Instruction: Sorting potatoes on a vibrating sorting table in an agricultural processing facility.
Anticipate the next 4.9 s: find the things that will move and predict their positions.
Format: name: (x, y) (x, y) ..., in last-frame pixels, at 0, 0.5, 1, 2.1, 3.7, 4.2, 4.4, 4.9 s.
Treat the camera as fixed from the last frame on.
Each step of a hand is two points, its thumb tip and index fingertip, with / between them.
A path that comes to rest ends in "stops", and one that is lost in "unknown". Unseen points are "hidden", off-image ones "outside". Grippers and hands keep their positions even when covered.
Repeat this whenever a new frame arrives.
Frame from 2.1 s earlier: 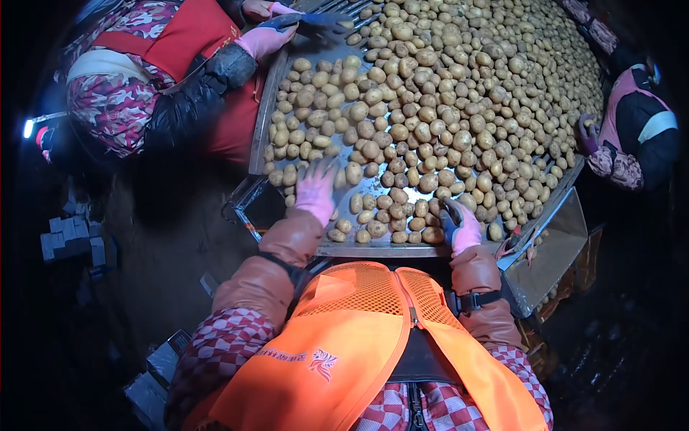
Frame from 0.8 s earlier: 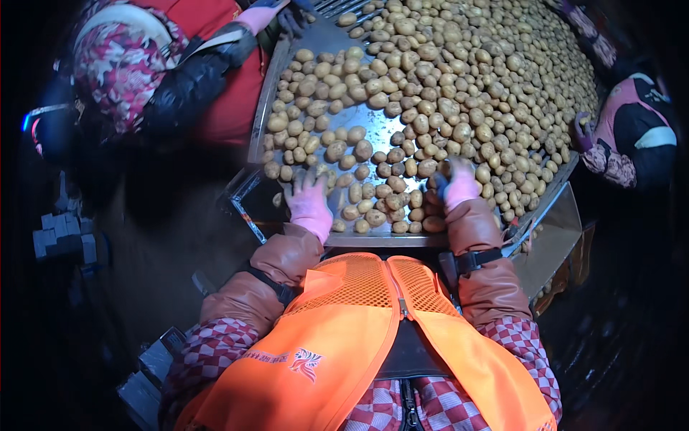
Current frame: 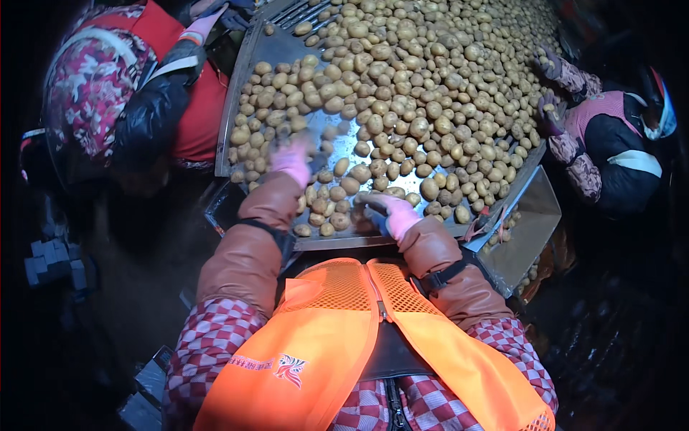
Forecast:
left hand: (320, 158)/(311, 131) (330, 213)/(323, 192) (288, 190)/(288, 164) (310, 188)/(304, 172) (310, 170)/(306, 153) (350, 182)/(334, 154) (347, 156)/(336, 127) (311, 194)/(297, 173)
right hand: (366, 216)/(359, 201) (397, 173)/(405, 149) (401, 176)/(397, 167) (424, 122)/(428, 108) (442, 173)/(431, 166) (428, 175)/(421, 166) (430, 183)/(425, 175) (435, 204)/(438, 193)

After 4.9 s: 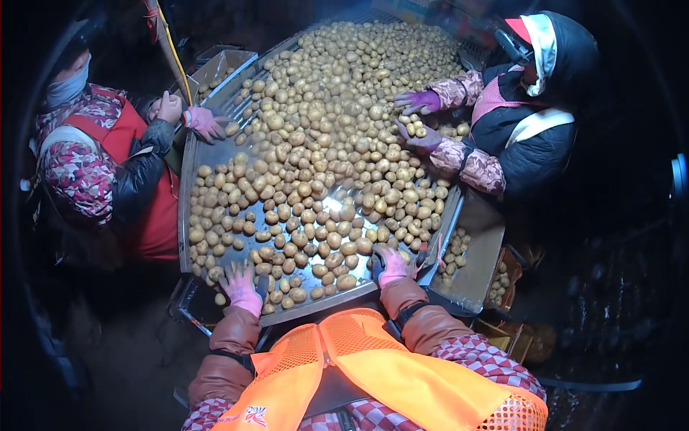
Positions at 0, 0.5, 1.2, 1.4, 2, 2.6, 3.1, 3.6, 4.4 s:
left hand: (265, 277)/(249, 261) (281, 253)/(273, 230) (260, 274)/(251, 255) (273, 270)/(261, 251) (267, 263)/(259, 246) (277, 228)/(271, 204) (229, 220)/(223, 208) (283, 269)/(281, 256) (224, 266)/(224, 259)
right hand: (375, 257)/(375, 247) (374, 258)/(376, 246) (374, 258)/(377, 244) (371, 261)/(376, 246) (374, 253)/(378, 243) (378, 250)/(379, 244) (378, 248)/(379, 241) (380, 246)/(380, 239) (377, 234)/(382, 224)

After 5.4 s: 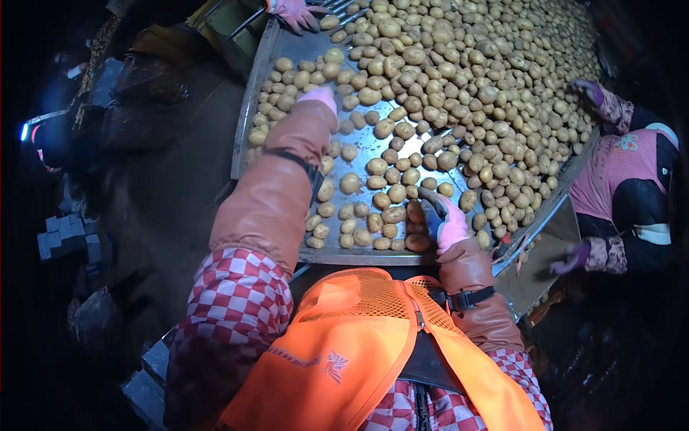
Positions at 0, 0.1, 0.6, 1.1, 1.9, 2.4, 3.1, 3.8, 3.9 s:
pale yellow potato: hidden hidden (403, 164) (418, 186) (387, 194) (387, 194) hidden hidden hidden
oval tan potato: hidden hidden hidden hidden hidden (477, 169) (490, 200) hidden hidden
left hand: (325, 97)/(325, 92) (324, 94)/(323, 91) (403, 176)/(412, 147) (413, 171)/(429, 169) (351, 191)/(352, 172) (354, 198)/(376, 170) (340, 190)/(339, 175) (341, 189)/(349, 173) (346, 181)/(355, 164)
right hand: (424, 204)/(423, 192) (422, 202)/(421, 189) (403, 184)/(409, 160) (429, 183)/(423, 177) (411, 216)/(419, 191) (480, 173)/(482, 156) (502, 205)/(492, 192) (418, 217)/(420, 215) (417, 215)/(418, 215)

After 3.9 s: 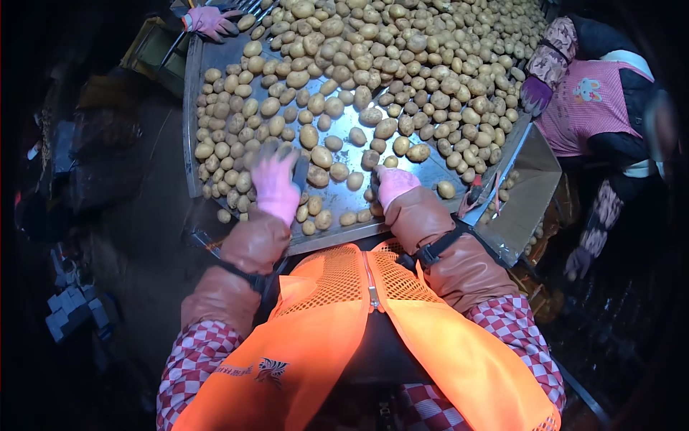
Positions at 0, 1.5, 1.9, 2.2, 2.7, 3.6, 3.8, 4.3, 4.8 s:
left hand: (294, 168)/(298, 149) (331, 123)/(324, 102) (293, 195)/(293, 176) (323, 192)/(327, 172) (226, 139)/(224, 123) (295, 153)/(291, 132) (332, 173)/(336, 153) (295, 191)/(298, 171) (317, 135)/(314, 120)
right hand: (375, 182)/(377, 182) (415, 83)/(417, 91) (414, 100)/(414, 115) (407, 125)/(397, 121) (386, 150)/(384, 138) (522, 295)/(519, 287) (517, 236)/(518, 226) (416, 185)/(420, 167) (345, 203)/(348, 183)

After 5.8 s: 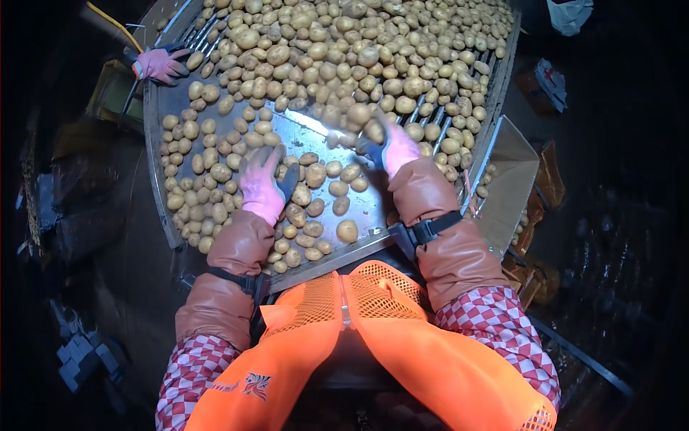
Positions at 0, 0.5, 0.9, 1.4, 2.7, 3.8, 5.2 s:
left hand: (293, 171)/(282, 150) (293, 159)/(279, 137) (264, 215)/(257, 205) (266, 214)/(255, 195) (228, 156)/(225, 142) (283, 225)/(291, 207) (299, 234)/(299, 220)
right hand: (363, 144)/(381, 115) (363, 165)/(377, 130) (408, 186)/(404, 171) (370, 218)/(369, 199) (310, 224)/(309, 189) (374, 180)/(374, 163) (370, 181)/(371, 162)

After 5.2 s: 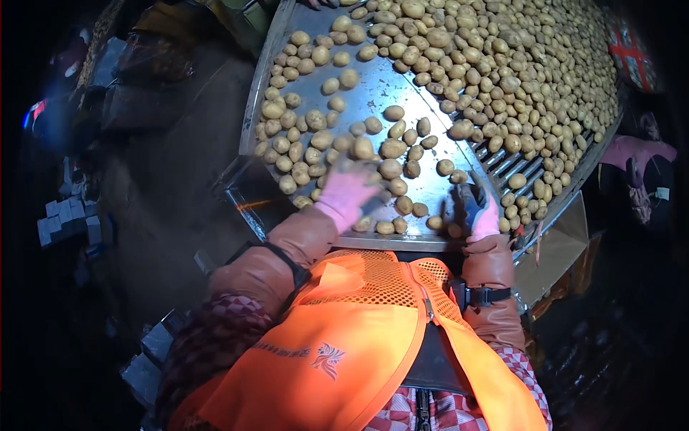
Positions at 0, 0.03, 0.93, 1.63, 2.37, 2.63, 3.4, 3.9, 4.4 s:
left hand: (378, 203)/(386, 191) (368, 196)/(374, 184) (389, 161)/(398, 139) (358, 175)/(370, 157) (372, 105)/(373, 85) (341, 170)/(354, 157) (335, 183)/(344, 174) (377, 177)/(382, 162) (322, 135)/(317, 113)
right hand: (464, 188)/(470, 173) (467, 191)/(475, 176) (454, 149)/(455, 134) (515, 193)/(507, 182) (421, 197)/(423, 176) (454, 197)/(455, 185) (446, 204)/(444, 195) (419, 205)/(418, 186) (531, 227)/(530, 214)

